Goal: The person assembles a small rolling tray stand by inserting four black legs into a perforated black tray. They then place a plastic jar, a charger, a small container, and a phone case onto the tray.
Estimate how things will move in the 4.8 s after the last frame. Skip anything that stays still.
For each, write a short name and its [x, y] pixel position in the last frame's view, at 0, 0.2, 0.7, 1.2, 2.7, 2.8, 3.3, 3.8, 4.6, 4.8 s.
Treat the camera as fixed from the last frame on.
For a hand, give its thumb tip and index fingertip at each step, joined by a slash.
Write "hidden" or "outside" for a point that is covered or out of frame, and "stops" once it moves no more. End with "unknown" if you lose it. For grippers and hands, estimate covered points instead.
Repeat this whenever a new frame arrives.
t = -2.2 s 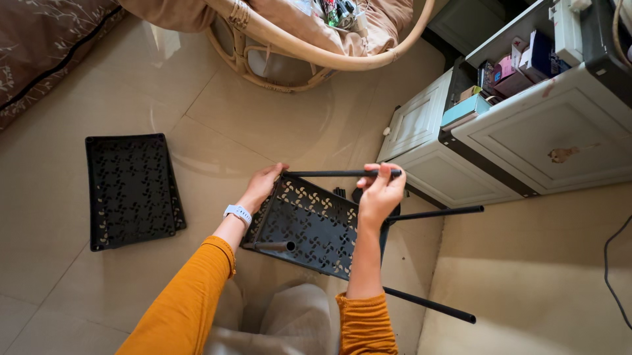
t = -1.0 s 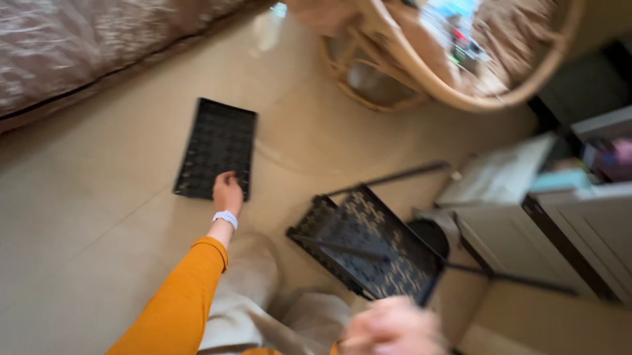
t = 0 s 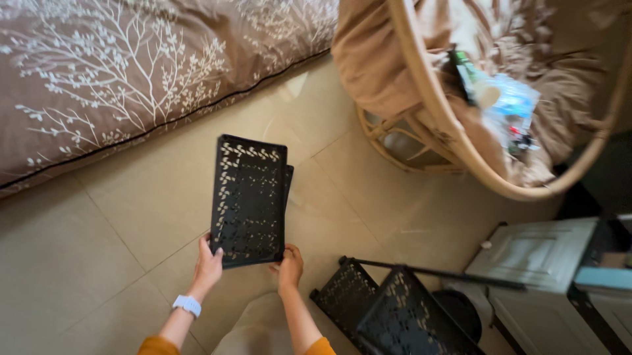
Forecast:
black perforated tray: [249, 201] [244, 203] outside outside outside outside outside outside outside outside
left hand: [220, 247]/[211, 232] [220, 261]/[207, 240] outside/[234, 299] outside outside/[485, 340] outside/[481, 341] outside/[432, 350] outside outside outside
right hand: [286, 250]/[283, 244] [292, 253]/[298, 247] outside outside outside outside outside outside outside outside

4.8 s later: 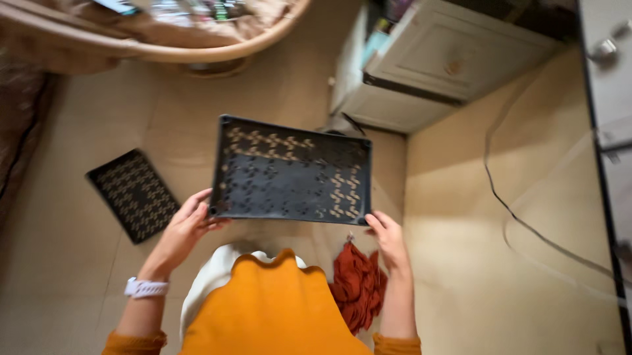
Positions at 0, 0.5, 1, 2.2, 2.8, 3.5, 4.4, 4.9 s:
black perforated tray: [292, 171] [303, 173] [305, 171] [309, 184] [292, 183] [285, 189] [201, 217] [201, 217]
left hand: [204, 208]/[215, 195] [213, 222]/[217, 208] [211, 220]/[214, 204] [227, 133]/[235, 130] [246, 160]/[216, 120] [254, 157]/[223, 121] unknown
right hand: [369, 215]/[365, 213] [233, 233]/[225, 220] [233, 222]/[221, 217] [231, 127]/[226, 125] [330, 152]/[353, 126] [334, 159]/[354, 136] [317, 195]/[317, 189] [314, 203]/[315, 199]

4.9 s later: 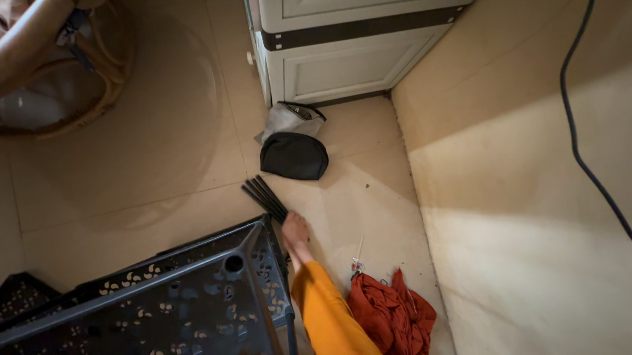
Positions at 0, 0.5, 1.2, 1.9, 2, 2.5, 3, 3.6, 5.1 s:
black perforated tray: [143, 311] [118, 337] outside outside outside outside outside outside outside
bundle of black rods: [269, 200] [352, 169] [225, 216] [242, 247] stops
right hand: [291, 224]/[292, 215] [332, 224]/[339, 222] outside outside outside outside outside outside outside

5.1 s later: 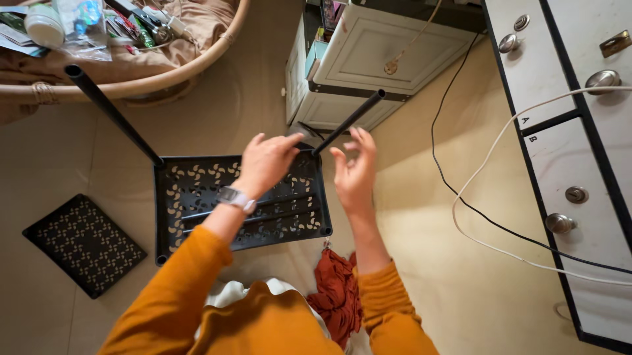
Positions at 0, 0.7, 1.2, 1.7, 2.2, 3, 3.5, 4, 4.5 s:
black perforated tray: [242, 202] [242, 202] [235, 200] [243, 195] [233, 204] [236, 205] [245, 199] [276, 175] [276, 175]
black rod: hidden [226, 176] [111, 228] [69, 303] [79, 298] stops
black rod: hidden [164, 255] [164, 255] [164, 255] [281, 211] [389, 225] [365, 225] hidden hidden
left hand: [296, 151]/[300, 138] [106, 225]/[115, 214] [157, 248]/[170, 237] [167, 254]/[174, 235] [233, 277]/[237, 272] [326, 242]/[326, 223] [316, 247]/[316, 228] [111, 285]/[112, 280] [104, 303]/[103, 297]
right hand: [333, 150]/[345, 135] [233, 196]/[234, 188] [161, 243]/[162, 231] [169, 263]/[161, 249] [301, 194]/[299, 190] [354, 226]/[359, 221] [347, 237]/[357, 223] [114, 300]/[107, 298] [130, 257]/[136, 255]

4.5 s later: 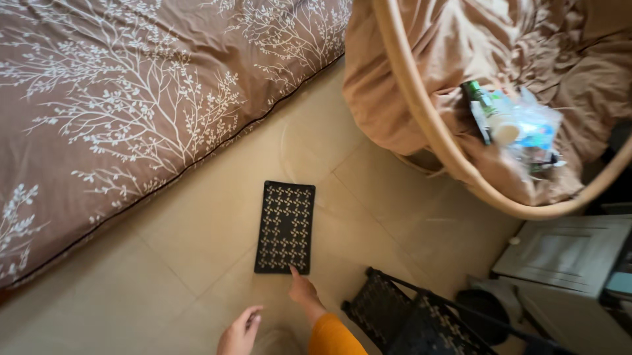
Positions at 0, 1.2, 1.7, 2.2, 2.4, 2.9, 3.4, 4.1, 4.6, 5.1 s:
black perforated tray: [285, 228] [260, 259] hidden hidden outside outside outside outside outside hidden
left hand: [260, 314]/[261, 303] [144, 231]/[112, 197] unknown
right hand: [290, 276]/[292, 277] outside unknown

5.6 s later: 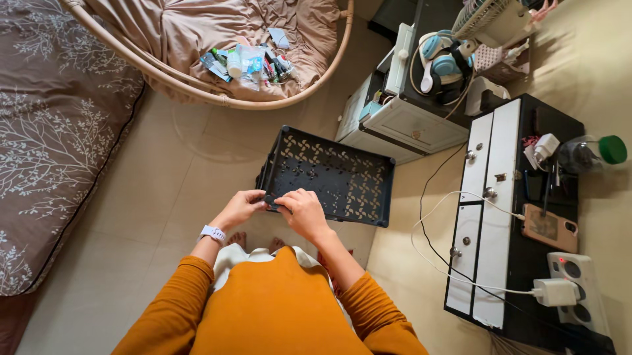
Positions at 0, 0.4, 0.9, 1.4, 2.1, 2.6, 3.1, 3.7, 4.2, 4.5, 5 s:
black perforated tray: [329, 177] [333, 179] [330, 176] [330, 178] [333, 183] [331, 194] [328, 189] [317, 181] [326, 181] stops
left hand: [264, 204]/[269, 197] [256, 200]/[268, 189] [278, 133]/[288, 129] [282, 133]/[291, 136] [290, 141]/[285, 128] [380, 226]/[394, 202] [381, 238]/[392, 208] [372, 233]/[379, 199] [340, 182]/[338, 150] [305, 164]/[286, 126] [297, 171]/[279, 136]
right hand: [279, 210]/[278, 204] [283, 212]/[282, 207] [295, 136]/[295, 124] [291, 133]/[289, 126] [326, 161]/[329, 149] [390, 241]/[384, 238] [375, 234]/[367, 233] [375, 163]/[372, 163] [374, 170]/[394, 157] [355, 178]/[381, 161] [359, 182]/[381, 164]

